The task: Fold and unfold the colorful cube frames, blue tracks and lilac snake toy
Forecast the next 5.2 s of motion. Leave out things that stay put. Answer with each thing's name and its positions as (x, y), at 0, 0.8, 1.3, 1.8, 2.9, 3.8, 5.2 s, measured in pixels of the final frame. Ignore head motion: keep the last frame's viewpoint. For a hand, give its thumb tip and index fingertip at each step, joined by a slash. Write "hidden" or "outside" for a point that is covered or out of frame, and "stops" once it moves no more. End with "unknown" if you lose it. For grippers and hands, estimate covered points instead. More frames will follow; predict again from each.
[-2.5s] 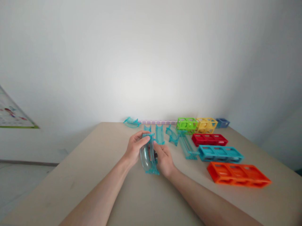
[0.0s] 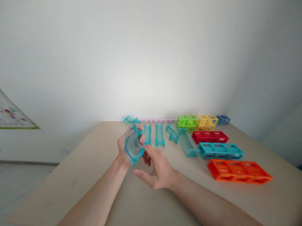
large curved translucent blue track: (133, 144) (175, 163) (173, 166) (181, 168) (191, 169) stops
large curved translucent blue track: (133, 147) (174, 166) (173, 170) (181, 172) (191, 174) stops
curved translucent blue track: (132, 120) (132, 120) (132, 120) (132, 120) (132, 120) (121, 123) (129, 141)
curved translucent blue track: (132, 122) (132, 122) (132, 122) (132, 122) (132, 122) (123, 124) (153, 147)
left hand: (133, 129)/(136, 126) (162, 159)/(162, 158) (161, 169)/(167, 166) (173, 174)/(177, 166) (143, 136)/(145, 132) (125, 121)/(123, 122) (127, 128)/(138, 131)
right hand: (135, 173)/(138, 155) outside outside outside outside outside (148, 148)/(148, 146)

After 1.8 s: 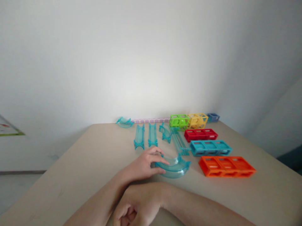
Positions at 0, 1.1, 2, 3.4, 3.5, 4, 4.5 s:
large curved translucent blue track: (173, 167) (182, 168) stops
large curved translucent blue track: (173, 171) (182, 172) stops
curved translucent blue track: (125, 122) (125, 122) (114, 125) (120, 143) (121, 145) (125, 151) (127, 153)
curved translucent blue track: (125, 124) (125, 124) (115, 126) (145, 148) (145, 147) (143, 149) (142, 150)
left hand: (165, 174)/(169, 165) (134, 137)/(136, 134) (117, 122)/(116, 124) (118, 130)/(129, 132) (120, 131)/(130, 129) (121, 137)/(135, 136) (127, 142)/(139, 140)
right hand: outside outside outside (139, 150)/(140, 147) (142, 149)/(140, 146) (144, 147)/(139, 148) unknown

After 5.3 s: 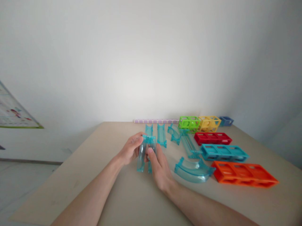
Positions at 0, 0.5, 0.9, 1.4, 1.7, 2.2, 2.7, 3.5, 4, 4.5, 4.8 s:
curved translucent blue track: (142, 154) (143, 156) (144, 156) (146, 155) (146, 155) (146, 155) (145, 159) (166, 162) (160, 161) stops
curved translucent blue track: (151, 152) (151, 153) (151, 155) (151, 155) (151, 155) (150, 155) (148, 159) (167, 165) (161, 165) stops
lilac snake toy: (156, 121) (156, 121) (156, 121) (156, 121) (156, 121) (156, 121) (156, 121) (156, 121) (156, 121) (155, 123) (154, 109)
left hand: (143, 138)/(149, 139) (143, 140)/(148, 142) (144, 143)/(147, 142) (143, 141)/(148, 140) (142, 140)/(148, 140) (143, 141)/(146, 143) (140, 137)/(146, 143) (133, 128)/(132, 128) (141, 127)/(140, 120) (134, 126)/(134, 125) (128, 126)/(128, 126)
right hand: (150, 148)/(148, 155) (153, 147)/(149, 154) (154, 146)/(150, 156) (155, 145)/(151, 153) (155, 146)/(150, 153) (152, 147)/(149, 151) (148, 154)/(147, 140) (148, 172)/(141, 161) (135, 193)/(120, 180) (134, 193)/(120, 182) (134, 193)/(120, 185)

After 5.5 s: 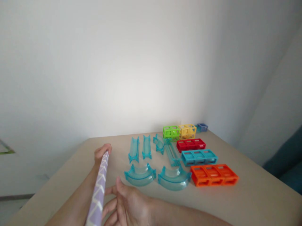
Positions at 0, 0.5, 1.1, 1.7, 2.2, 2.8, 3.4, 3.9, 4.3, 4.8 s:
lilac snake toy: (100, 187) (120, 188) (120, 187) (122, 192) (122, 193) (123, 190) (123, 193) (122, 189) (126, 187) (121, 191)
left hand: (109, 146)/(108, 155) (114, 145)/(115, 144) (121, 156)/(121, 166) (126, 165)/(125, 171) (121, 167)/(128, 163) (122, 168)/(126, 161) (118, 177)/(123, 166) (108, 168)/(118, 168) (117, 170)/(125, 159) (115, 177)/(121, 169)
right hand: (119, 173)/(97, 200) (116, 181)/(112, 184) (126, 173)/(111, 189) (127, 174)/(113, 193) (127, 171)/(114, 188) (129, 166)/(117, 181) (126, 172)/(116, 189) (128, 165)/(119, 180) (131, 163)/(123, 177) (125, 173)/(117, 190)

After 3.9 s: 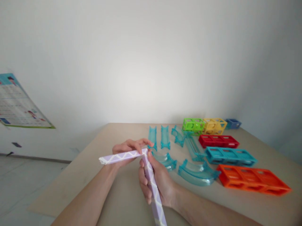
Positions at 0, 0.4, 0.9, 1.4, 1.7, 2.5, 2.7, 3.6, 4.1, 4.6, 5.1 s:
lilac snake toy: (151, 176) (155, 174) (150, 178) (147, 181) (148, 182) (141, 183) (142, 178) (151, 173) (151, 171) (145, 167) (144, 164)
left hand: (132, 152)/(141, 153) (140, 155)/(147, 146) (138, 162)/(143, 155) (132, 162)/(140, 156) (131, 163)/(140, 156) (136, 149)/(143, 149) (131, 150)/(141, 146) (135, 157)/(149, 142) (138, 156)/(147, 149) (130, 132)/(139, 131) (133, 131)/(139, 130)
right hand: (149, 152)/(141, 165) (153, 150)/(146, 163) (148, 159)/(140, 174) (147, 163)/(140, 177) (146, 165)/(139, 178) (141, 170)/(131, 187) (145, 168)/(138, 182) (152, 161)/(150, 175) (153, 160)/(151, 174) (141, 175)/(148, 184) (139, 173)/(149, 184)

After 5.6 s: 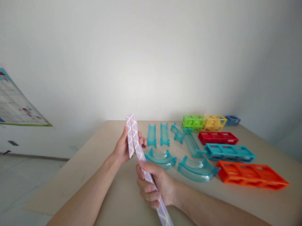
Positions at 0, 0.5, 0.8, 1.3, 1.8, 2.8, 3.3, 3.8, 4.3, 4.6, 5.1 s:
lilac snake toy: (142, 159) (145, 159) (144, 161) (146, 164) (147, 167) (147, 167) (147, 169) (150, 173) (147, 170) (147, 170) (146, 166)
left hand: (128, 126)/(140, 137) (129, 130)/(139, 137) (141, 141)/(140, 138) (139, 139)/(140, 132) (131, 158)/(132, 147) (137, 150)/(141, 146) (141, 152)/(142, 158) (144, 150)/(141, 152) (142, 140)/(142, 142) (143, 140)/(142, 142) (143, 136)/(142, 139)
right hand: (140, 162)/(145, 177) (143, 156)/(143, 173) (143, 154)/(139, 165) (145, 153)/(140, 168) (144, 154)/(139, 170) (143, 157)/(140, 167) (142, 155)/(139, 165) (144, 153)/(140, 160) (149, 149)/(140, 164) (150, 149)/(140, 165) (146, 153)/(139, 166)

